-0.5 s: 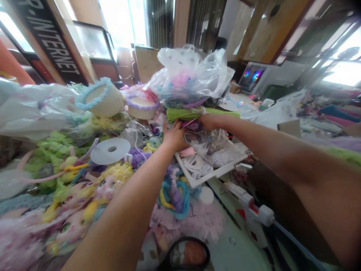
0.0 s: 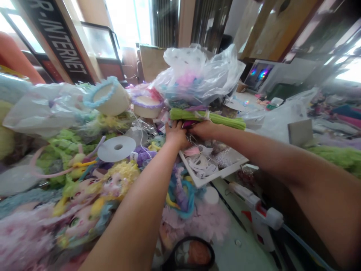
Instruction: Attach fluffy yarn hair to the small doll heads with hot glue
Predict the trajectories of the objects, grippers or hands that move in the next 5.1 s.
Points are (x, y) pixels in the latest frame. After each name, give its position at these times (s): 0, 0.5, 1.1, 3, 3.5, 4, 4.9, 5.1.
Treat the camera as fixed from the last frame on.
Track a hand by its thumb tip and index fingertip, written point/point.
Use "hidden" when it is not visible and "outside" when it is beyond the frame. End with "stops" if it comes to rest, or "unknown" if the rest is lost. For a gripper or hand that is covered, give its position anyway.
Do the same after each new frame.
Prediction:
small pale pink beaded trim: hidden hidden hidden hidden hidden hidden (179, 146) (137, 167)
left hand: (193, 143)/(187, 132) (192, 145)/(187, 126) (186, 138)/(186, 133) (176, 133)/(183, 125) stops
right hand: (197, 137)/(193, 136) (194, 141)/(187, 135) (204, 141)/(199, 140) unknown

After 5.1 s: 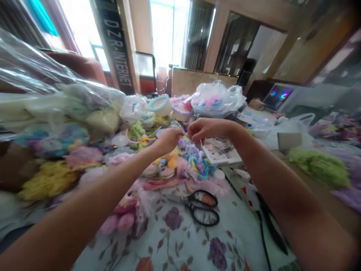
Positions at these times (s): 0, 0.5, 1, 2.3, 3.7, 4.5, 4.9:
small pale pink beaded trim: (187, 135) (140, 227) (134, 223) (152, 214) (149, 218) (152, 221) (149, 218)
left hand: (181, 138)/(185, 139) (139, 234)/(141, 226) (135, 212)/(135, 212) (150, 215)/(152, 219) (149, 224)/(148, 235) (147, 222)/(144, 232) (147, 225)/(145, 235)
right hand: (193, 143)/(193, 142) (139, 232)/(143, 229) (133, 232)/(142, 219) (151, 213)/(153, 210) (148, 221)/(151, 217) (158, 205)/(150, 211) (149, 219)/(150, 216)

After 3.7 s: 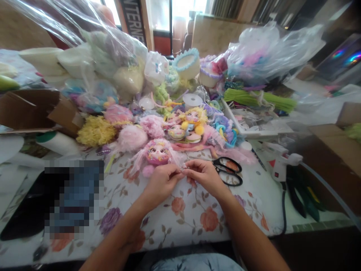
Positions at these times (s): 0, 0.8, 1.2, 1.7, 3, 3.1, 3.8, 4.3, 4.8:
left hand: (183, 173)/(182, 181) (182, 172)/(179, 179) (183, 174)/(181, 181) (185, 176)/(182, 182) (181, 167)/(182, 161) (181, 167)/(183, 161) (181, 166)/(183, 165) (183, 168)/(185, 165) (181, 166)/(183, 161)
right hand: (183, 170)/(184, 169) (193, 159)/(184, 164) (185, 169)/(184, 168) (185, 170)/(184, 169) (184, 168)/(185, 169) (184, 169)/(185, 169) (185, 168)/(185, 170) (185, 166)/(185, 172) (186, 164)/(187, 170)

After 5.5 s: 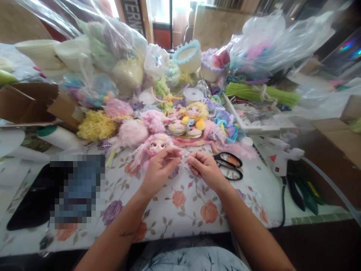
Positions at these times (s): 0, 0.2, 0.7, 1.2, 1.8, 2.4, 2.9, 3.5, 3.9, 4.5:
left hand: (180, 157)/(180, 152) (181, 157)/(180, 155) (183, 160)/(183, 152) (183, 163)/(187, 162) (182, 160)/(181, 161) (180, 160)/(178, 156) (181, 160)/(180, 159) (183, 159)/(181, 158) (184, 160)/(182, 158) (184, 163)/(180, 167)
right hand: (189, 156)/(190, 164) (189, 156)/(189, 162) (186, 158)/(188, 165) (190, 154)/(191, 161) (184, 161)/(186, 164) (184, 162)/(187, 166) (184, 160)/(186, 163) (184, 160)/(185, 165) (185, 161)/(186, 165) (184, 164)/(185, 167)

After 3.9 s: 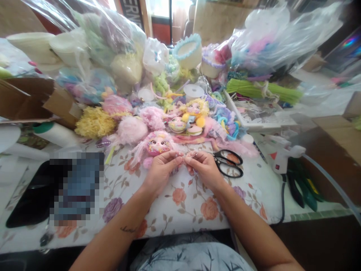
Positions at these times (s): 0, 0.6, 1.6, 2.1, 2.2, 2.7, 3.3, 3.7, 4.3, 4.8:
small pale pink beaded trim: (184, 157) (184, 160) (189, 163) hidden hidden hidden hidden hidden hidden hidden
doll head with pink yarn hair: (157, 144) (157, 144) (157, 144) (158, 147) (158, 148) (157, 147) (163, 163) (162, 164) (160, 177) (161, 180)
left hand: (184, 158)/(182, 155) (185, 160)/(180, 165) (187, 166)/(186, 159) (151, 140)/(145, 129) (153, 141)/(148, 129) (156, 148)/(148, 133) (165, 175)/(159, 143) (160, 171)/(169, 137) (157, 184)/(159, 168) (155, 190)/(165, 164)
right hand: (186, 158)/(187, 163) (185, 162)/(186, 165) (195, 166)/(194, 164) (205, 168)/(204, 160) (195, 165)/(196, 158) (161, 149)/(168, 131) (176, 173)/(177, 154) (176, 174)/(175, 157) (176, 184)/(170, 171) (176, 189)/(168, 179)

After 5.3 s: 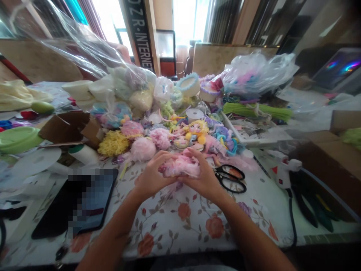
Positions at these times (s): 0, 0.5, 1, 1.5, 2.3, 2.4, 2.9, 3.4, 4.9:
doll head with pink yarn hair: (179, 166) (179, 169) (181, 170) (181, 171) (177, 165) (176, 166) (170, 162) (168, 159) (167, 159)
white hot glue gun: (283, 168) (283, 168) (283, 168) (283, 168) (284, 167) (283, 166) (292, 168) (202, 176) (199, 176)
left hand: (181, 175)/(178, 159) (177, 177)/(175, 166) (176, 178)/(181, 170) (176, 178)/(181, 170) (169, 171)/(172, 162) (169, 171)/(171, 162) (165, 166)/(166, 158) (164, 167)/(168, 159) (164, 168)/(171, 161)
right hand: (180, 177)/(188, 149) (180, 177)/(183, 156) (180, 179)/(183, 159) (185, 176)/(184, 158) (278, 178)/(292, 173) (280, 175)/(291, 173) (273, 176)/(277, 180) (193, 189)/(191, 192) (192, 188)/(193, 197)

